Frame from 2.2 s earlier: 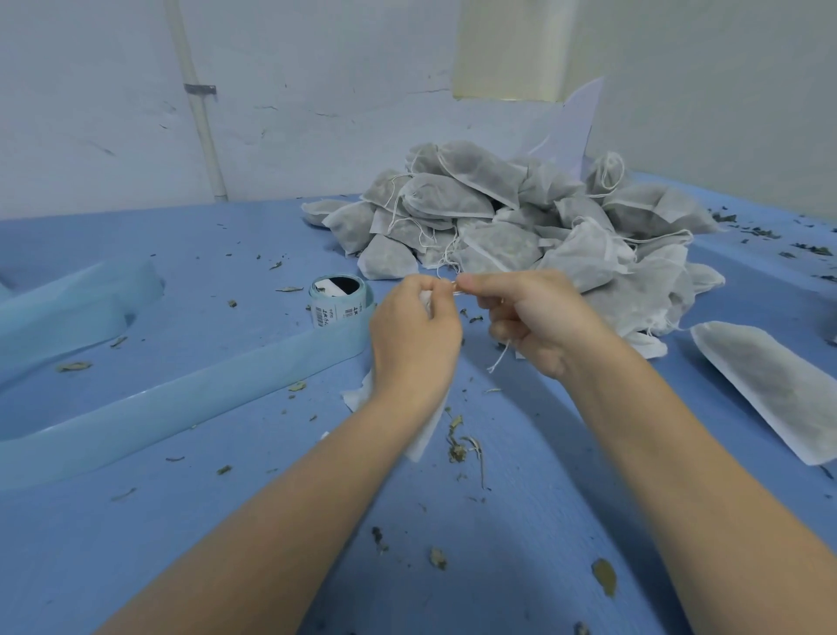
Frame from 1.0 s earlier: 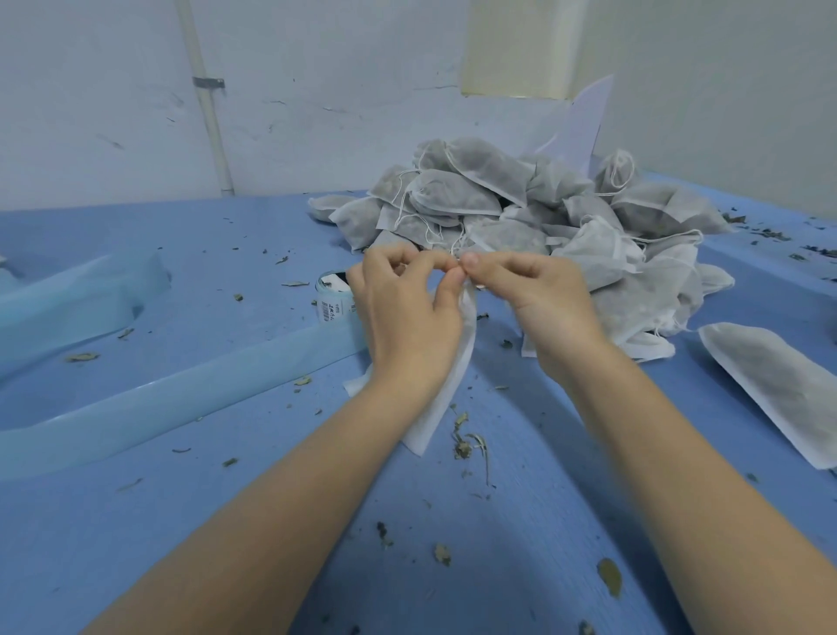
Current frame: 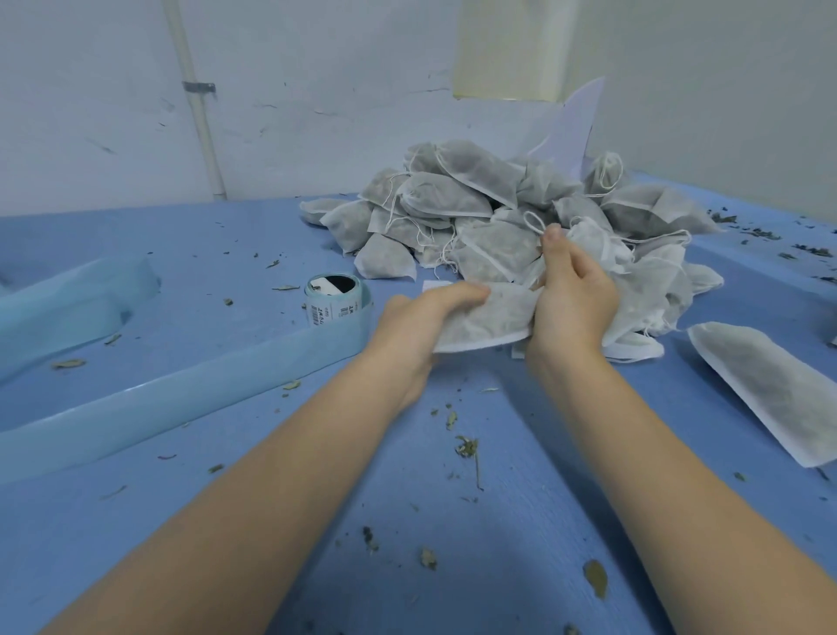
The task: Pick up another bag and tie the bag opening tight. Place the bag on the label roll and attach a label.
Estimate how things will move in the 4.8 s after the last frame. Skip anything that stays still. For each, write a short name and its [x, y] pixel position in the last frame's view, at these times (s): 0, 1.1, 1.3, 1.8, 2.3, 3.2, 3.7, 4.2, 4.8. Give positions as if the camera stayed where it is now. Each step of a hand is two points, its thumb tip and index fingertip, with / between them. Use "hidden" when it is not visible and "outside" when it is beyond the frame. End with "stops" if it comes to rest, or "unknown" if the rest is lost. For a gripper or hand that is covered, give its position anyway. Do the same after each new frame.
white drawstring herb bag: [487, 317] [364, 228] [311, 224] [332, 241] [340, 248] [344, 250] [348, 235] [389, 247] [396, 250]
label roll with blue backing strip: [335, 300] [335, 300] [335, 300] [318, 299] [330, 306] [334, 308] [348, 297] stops
left hand: [494, 286]/[456, 296] [335, 207]/[350, 217] [277, 199]/[278, 219] [297, 213]/[298, 235] [310, 220]/[313, 242] [313, 221]/[303, 244] [348, 220]/[338, 234] [396, 225]/[397, 239] [395, 234]/[398, 247]
right hand: [546, 225]/[531, 237] [433, 289]/[431, 274] [376, 327]/[392, 274] [330, 321]/[353, 278] [354, 325]/[373, 288] [337, 324]/[353, 324] [348, 256]/[367, 256] [396, 242]/[423, 198] [389, 249]/[396, 213]

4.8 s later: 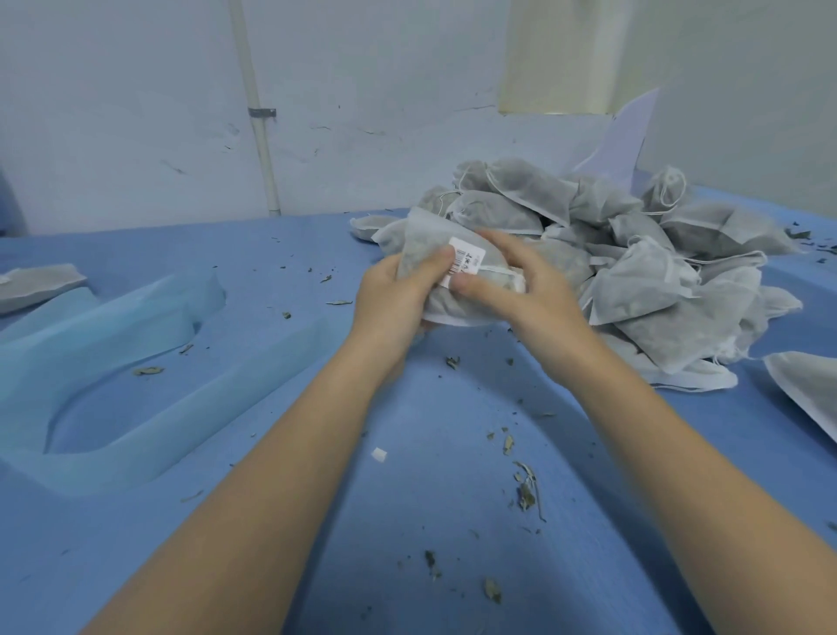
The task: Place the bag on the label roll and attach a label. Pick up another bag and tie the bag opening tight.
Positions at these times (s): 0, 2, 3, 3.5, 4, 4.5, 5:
white drawstring herb bag: [641, 281] [565, 283] [418, 351] [384, 344] [392, 353] [391, 383] [382, 392]
left hand: [454, 255]/[456, 268] [562, 283]/[571, 287] [545, 340]/[521, 250] [513, 318]/[524, 308] [492, 305]/[501, 322] [503, 320]/[501, 326] [482, 323]/[496, 339]
right hand: [449, 271]/[455, 236] [614, 253]/[603, 234] [515, 306]/[515, 335] [526, 318]/[534, 341] [540, 323]/[546, 333] [530, 334]/[494, 295] [498, 343]/[462, 314]

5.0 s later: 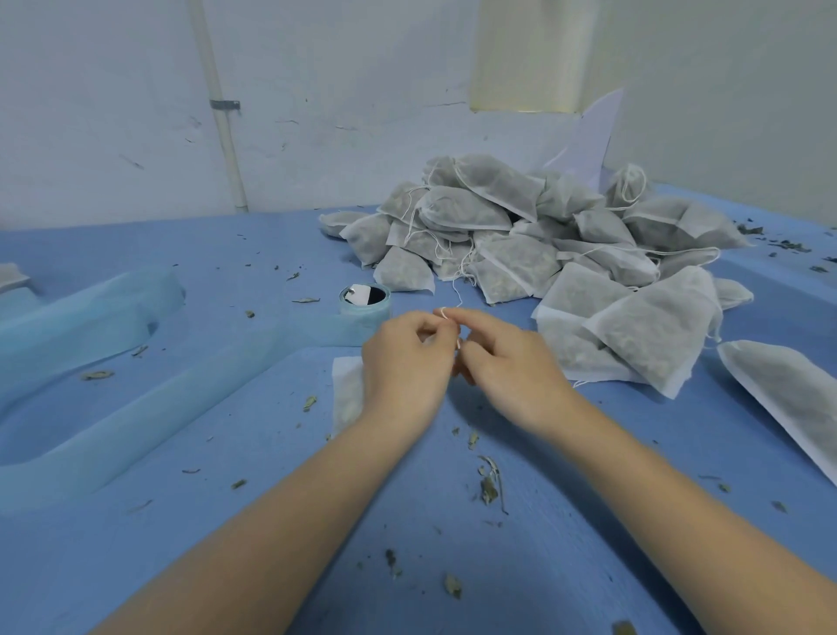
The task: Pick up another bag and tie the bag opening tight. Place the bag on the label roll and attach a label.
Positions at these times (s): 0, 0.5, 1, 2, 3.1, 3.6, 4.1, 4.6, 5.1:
white drawstring herb bag: [351, 390] [356, 388] [341, 397] [342, 400] [467, 413] [484, 362] [457, 350] [396, 286] [315, 253]
left hand: [447, 318]/[461, 334] [437, 313]/[454, 319] [450, 316]/[454, 326] [446, 330]/[455, 311] [404, 286]/[409, 287] [474, 315]/[486, 330] [449, 287]/[462, 318] [389, 281]/[392, 289] [299, 242]/[292, 250]
right hand: [463, 338]/[427, 309] [452, 327]/[458, 340] [463, 325]/[456, 336] [470, 324]/[462, 329] [449, 303]/[456, 319] [532, 260]/[533, 264] [463, 332]/[471, 328] [471, 286]/[456, 279] [356, 326]/[372, 270]

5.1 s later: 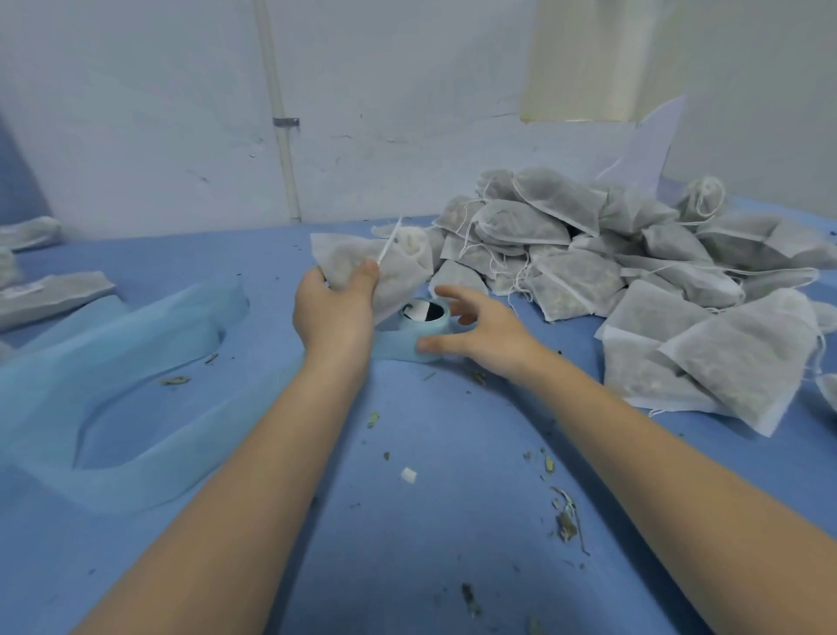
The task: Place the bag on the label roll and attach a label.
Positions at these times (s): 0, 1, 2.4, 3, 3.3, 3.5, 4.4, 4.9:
white drawstring herb bag: [379, 268] [407, 287] [478, 296] [480, 307] [456, 290] [459, 283] hidden hidden
white drawstring herb bag: [749, 356] [749, 356] [749, 356] [749, 356] [749, 356] [749, 356] [749, 356] [801, 342]
label roll with blue backing strip: [424, 327] [429, 343] hidden hidden hidden hidden [420, 321] [420, 321]
left hand: [366, 257]/[357, 265] [388, 272]/[373, 294] [484, 293]/[483, 299] [480, 302]/[485, 306] [443, 269]/[451, 290] [436, 256]/[440, 281] [508, 301]/[533, 319] [662, 341]/[675, 358]
right hand: [416, 342]/[430, 284] [439, 341]/[451, 336] [475, 298]/[500, 279] [481, 286]/[477, 284] [471, 301]/[517, 270] [469, 293]/[488, 283] [475, 231]/[462, 234] [666, 270]/[652, 269]

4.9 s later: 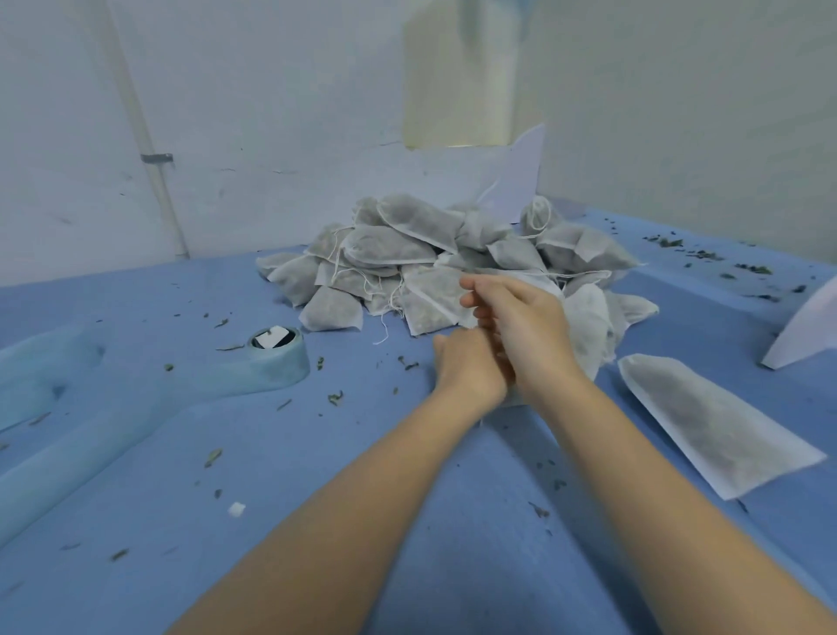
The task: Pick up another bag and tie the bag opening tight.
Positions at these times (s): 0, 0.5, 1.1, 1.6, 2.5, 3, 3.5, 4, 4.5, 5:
white drawstring herb bag: [585, 334] [398, 357] [284, 389] [242, 422] [208, 429] [207, 435] [208, 438] [199, 434] [204, 435] [206, 438]
left hand: [493, 344]/[501, 359] [360, 313]/[371, 300] [409, 389]/[399, 333] [377, 366]/[344, 306] [344, 353]/[351, 350] [342, 354]/[338, 357] [330, 342]/[339, 361] [342, 348]/[355, 363] [337, 348]/[346, 362] [345, 354]/[347, 335]
right hand: [475, 283]/[457, 284] [425, 285]/[415, 313] [398, 309]/[382, 347] [356, 326]/[344, 341] [380, 357]/[379, 379] [374, 360]/[349, 326] [353, 373]/[332, 347] [336, 362]/[350, 374] [356, 358]/[347, 361] [355, 351]/[350, 355]

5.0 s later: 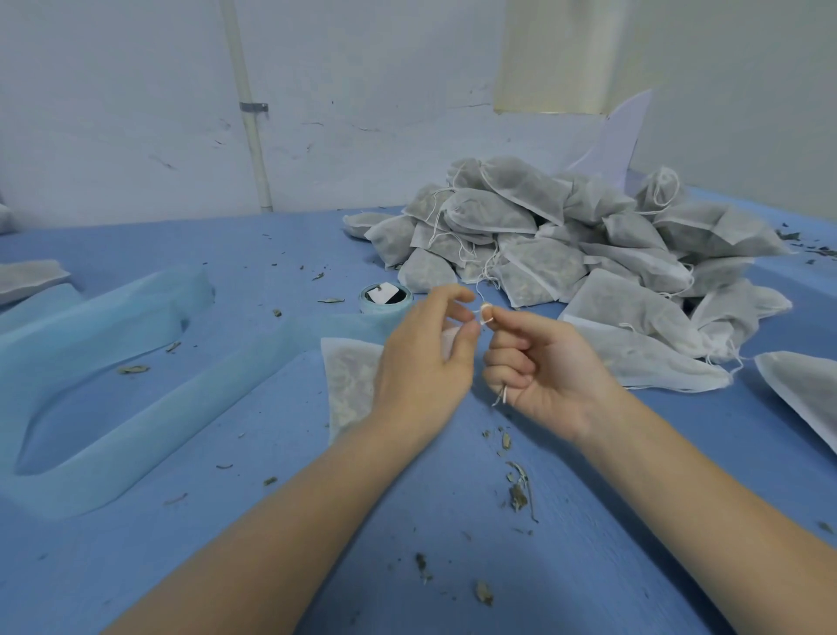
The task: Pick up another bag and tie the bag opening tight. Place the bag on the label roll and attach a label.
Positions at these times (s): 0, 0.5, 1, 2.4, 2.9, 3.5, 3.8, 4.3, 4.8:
white drawstring herb bag: [353, 382] [348, 386] [459, 406] [462, 337] [348, 276] [368, 275] [355, 272] stops
label roll with blue backing strip: [386, 305] [386, 305] [386, 305] [386, 305] [386, 305] [383, 314] [377, 324] stops
left hand: [476, 316]/[479, 297] [466, 301]/[454, 318] [441, 292]/[444, 298] [461, 317]/[465, 325] [322, 264]/[327, 276] [336, 257]/[330, 273] [322, 257]/[318, 266] [322, 261]/[320, 278] [328, 261]/[321, 277]
right hand: [489, 314]/[485, 317] [478, 306]/[480, 327] [457, 301]/[459, 316] [468, 328]/[472, 331] [440, 311]/[435, 286] [351, 332]/[377, 293] [391, 347]/[401, 297] [395, 328]/[406, 315] [372, 361]/[389, 352]

